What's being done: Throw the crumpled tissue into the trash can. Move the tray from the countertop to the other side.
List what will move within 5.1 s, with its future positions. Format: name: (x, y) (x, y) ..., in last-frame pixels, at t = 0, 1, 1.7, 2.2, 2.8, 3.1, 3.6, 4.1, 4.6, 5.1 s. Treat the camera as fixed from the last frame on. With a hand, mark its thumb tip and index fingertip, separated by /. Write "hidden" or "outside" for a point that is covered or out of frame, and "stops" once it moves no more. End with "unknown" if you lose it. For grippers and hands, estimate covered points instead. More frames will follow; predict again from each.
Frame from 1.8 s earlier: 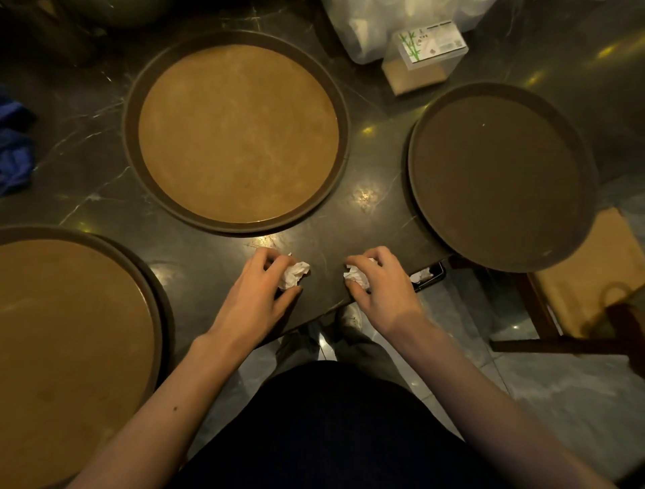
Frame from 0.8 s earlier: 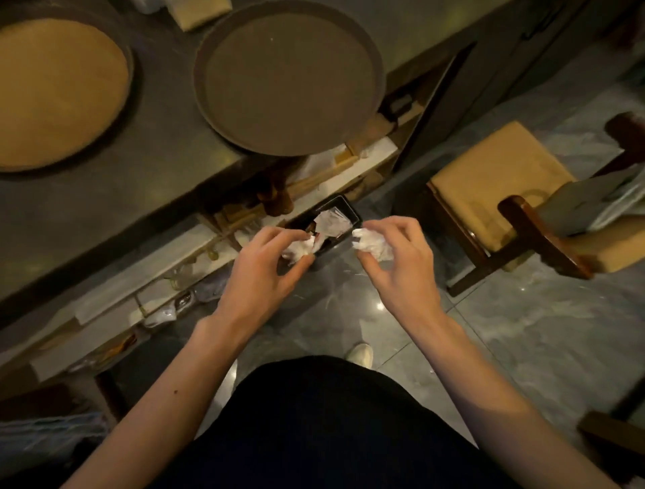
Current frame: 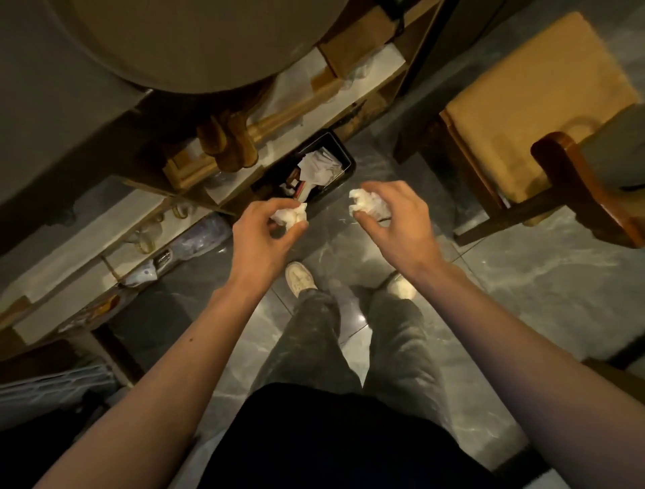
crumpled white tissue: (290, 215) (303, 183) (324, 184) (345, 182) hidden hidden hidden hidden hidden hidden
crumpled white tissue: (368, 204) (332, 162) (345, 164) (345, 164) hidden hidden hidden hidden hidden hidden
dark brown round tray: (202, 20) (202, 20) (202, 20) (202, 20) (202, 20) (202, 20) (202, 20) outside outside outside
left hand: (305, 220)/(300, 201) (312, 182)/(298, 179) (332, 190)/(322, 188) (369, 201)/(355, 195) (218, 221)/(176, 175) (104, 68)/(18, 16) outside outside/(47, 23) outside outside
right hand: (357, 211)/(362, 186) (331, 169)/(329, 153) (360, 181)/(355, 164) (394, 192)/(380, 168) (292, 169)/(274, 77) outside outside outside outside outside

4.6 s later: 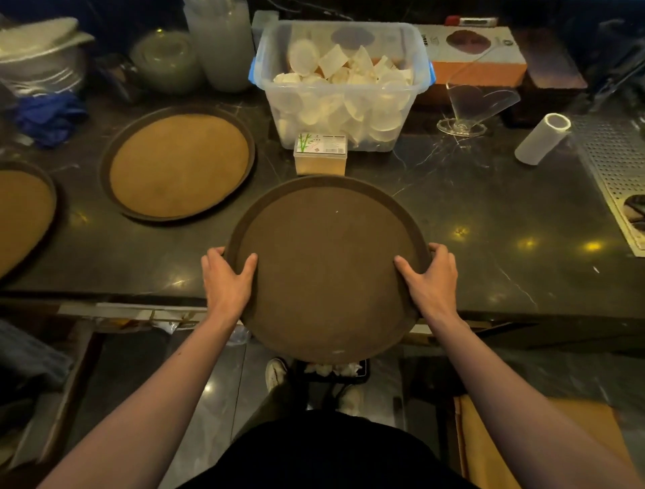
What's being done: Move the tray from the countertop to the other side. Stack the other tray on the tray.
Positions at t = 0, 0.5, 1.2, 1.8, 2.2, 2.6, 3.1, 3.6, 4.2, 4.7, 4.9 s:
dark brown round tray: (328, 269) (180, 299) outside outside outside outside stops
left hand: (250, 254)/(223, 250) (73, 312)/(40, 315) outside outside outside outside outside outside outside (98, 167)/(86, 150) (114, 158)/(97, 144)
right hand: (395, 255)/(422, 244) (263, 255)/(285, 240) (52, 259)/(85, 238) (36, 199)/(63, 182) (29, 195)/(54, 177) (28, 186)/(52, 169) (32, 184)/(56, 169) (39, 191)/(59, 170) (44, 181)/(54, 158) (183, 152)/(200, 124) (209, 146)/(232, 120)

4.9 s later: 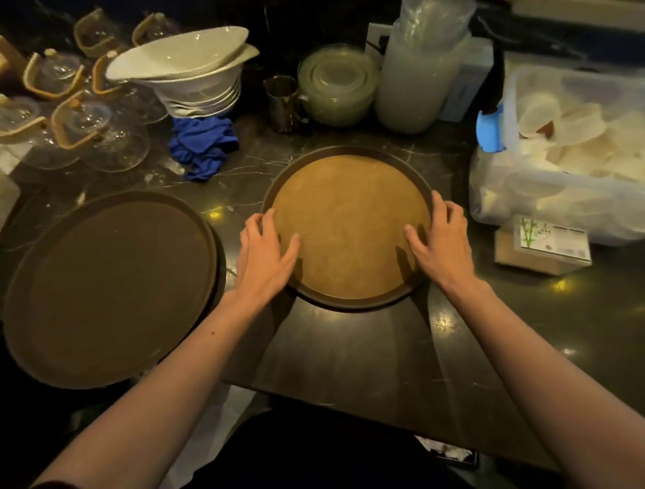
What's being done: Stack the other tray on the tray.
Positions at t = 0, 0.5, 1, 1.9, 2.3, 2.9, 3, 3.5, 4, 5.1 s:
tan round tray with dark rim: (351, 228) (350, 226) (346, 240) (183, 291) (109, 309) (120, 295) (122, 292) (122, 286) (123, 285) (85, 322)
left hand: (298, 233)/(273, 207) (290, 213)/(258, 195) (281, 220)/(253, 208) (65, 317)/(17, 319) outside (22, 314)/outside (25, 310)/outside (28, 306)/(1, 303) (25, 305)/(2, 304) outside
right hand: (406, 225)/(435, 193) (415, 221)/(447, 201) (416, 225)/(443, 213) (247, 239)/(270, 212) (176, 262)/(204, 235) (179, 253)/(204, 232) (181, 251)/(207, 229) (184, 241)/(209, 221) (186, 241)/(208, 221) (156, 273)/(187, 259)

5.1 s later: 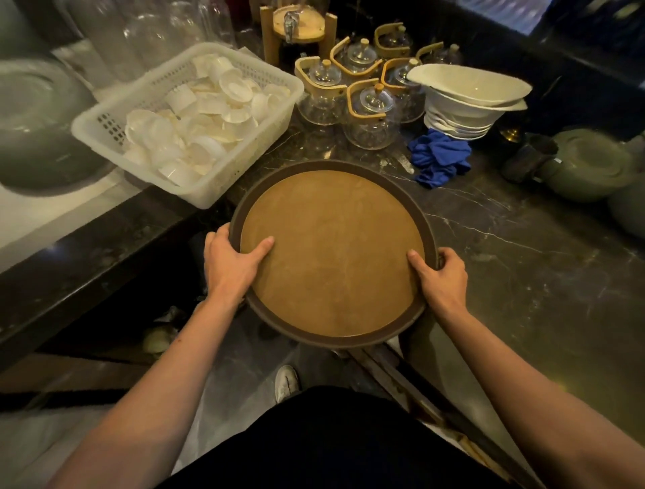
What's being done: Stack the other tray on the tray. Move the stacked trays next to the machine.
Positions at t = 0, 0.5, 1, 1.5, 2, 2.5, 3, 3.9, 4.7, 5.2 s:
tan round tray with dark rim: (334, 254) (347, 194) (132, 188) hidden hidden hidden hidden outside outside outside
left hand: (272, 233)/(237, 221) (260, 193)/(203, 186) outside unknown
right hand: (410, 247)/(426, 248) (465, 146)/(467, 136) (367, 33)/(368, 24) unknown

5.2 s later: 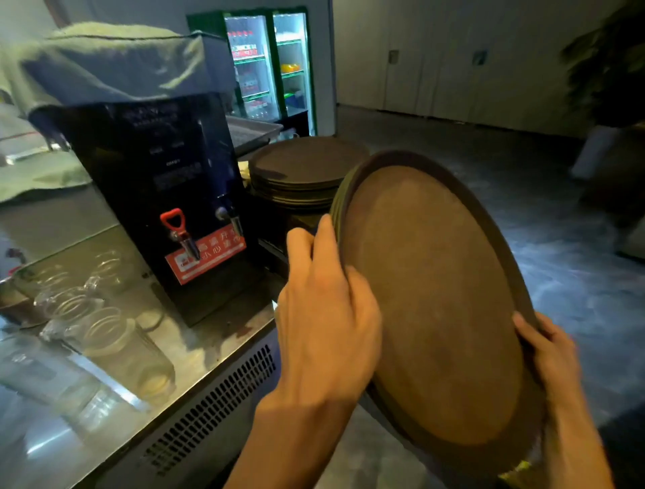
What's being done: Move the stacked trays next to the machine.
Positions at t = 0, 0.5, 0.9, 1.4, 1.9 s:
tan round tray with dark rim: (435, 313) (380, 198) (346, 176) (324, 162) (321, 164)
left hand: (351, 252)/(348, 213) (307, 177)/(308, 161) (288, 171)/(279, 166) (285, 164)/(277, 164) (278, 168)/(268, 175)
right hand: (514, 298)/(506, 298) (444, 187)/(442, 181) (398, 155)/(394, 152) (358, 140)/(355, 138) (350, 139)/(346, 141)

